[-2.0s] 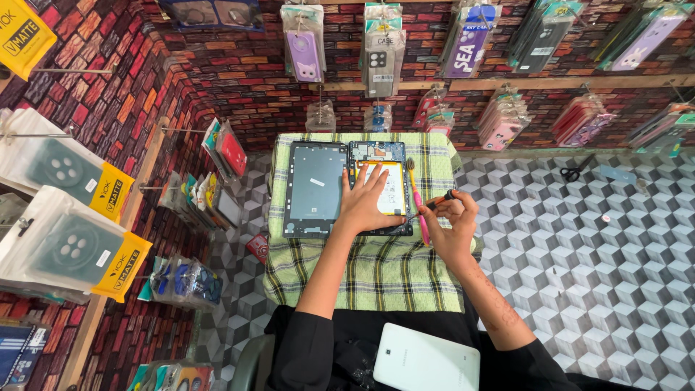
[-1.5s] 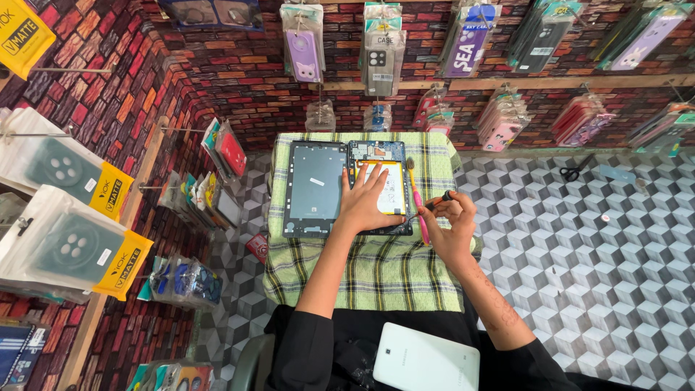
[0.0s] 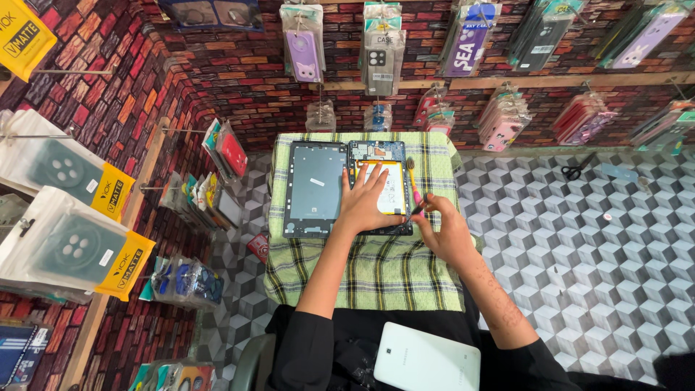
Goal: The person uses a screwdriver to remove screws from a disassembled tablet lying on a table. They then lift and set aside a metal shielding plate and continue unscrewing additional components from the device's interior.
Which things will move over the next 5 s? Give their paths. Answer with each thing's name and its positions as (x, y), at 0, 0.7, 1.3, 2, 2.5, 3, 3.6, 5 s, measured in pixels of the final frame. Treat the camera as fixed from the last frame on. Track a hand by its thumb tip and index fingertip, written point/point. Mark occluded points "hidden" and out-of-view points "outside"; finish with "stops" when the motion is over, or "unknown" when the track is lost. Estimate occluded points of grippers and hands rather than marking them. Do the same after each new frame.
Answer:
left hand: (403, 225)/(383, 169) (403, 225)/(383, 171) (404, 225)/(383, 170) (403, 225)/(383, 170) (404, 225)/(383, 170) (405, 225)/(382, 169) (405, 224)/(382, 170) (297, 155)/(308, 141)

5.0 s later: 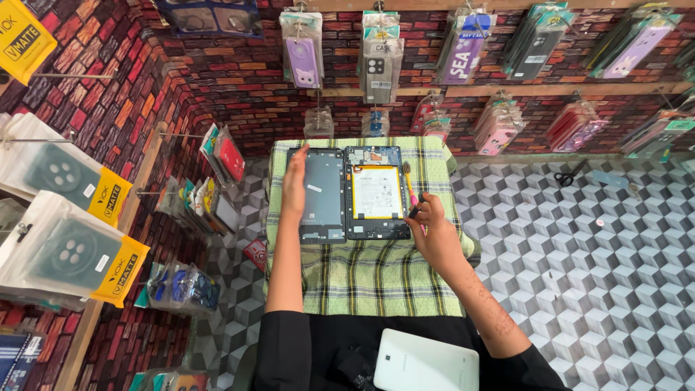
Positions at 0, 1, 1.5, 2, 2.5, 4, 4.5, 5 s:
dark grey metal tablet plate: (320, 195) (320, 195) (320, 195) (320, 195) (320, 195) (304, 184) stops
left hand: (296, 160)/(306, 146) (301, 181)/(296, 172) (298, 191)/(294, 189) (315, 188)/(311, 189) (383, 197)/(376, 198) (270, 170)/(268, 168) (277, 178)/(266, 165) (278, 181)/(272, 169)

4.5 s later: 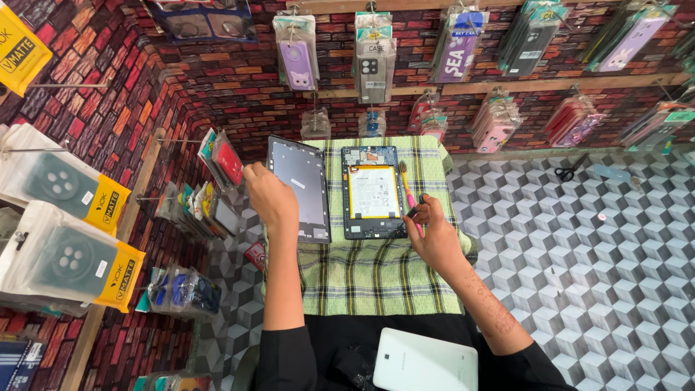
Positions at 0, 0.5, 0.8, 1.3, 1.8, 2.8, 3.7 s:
left hand: (273, 180)/(262, 168) (275, 184)/(268, 171) (274, 182)/(268, 176) (305, 179)/(294, 173) (359, 184)/(337, 165) stops

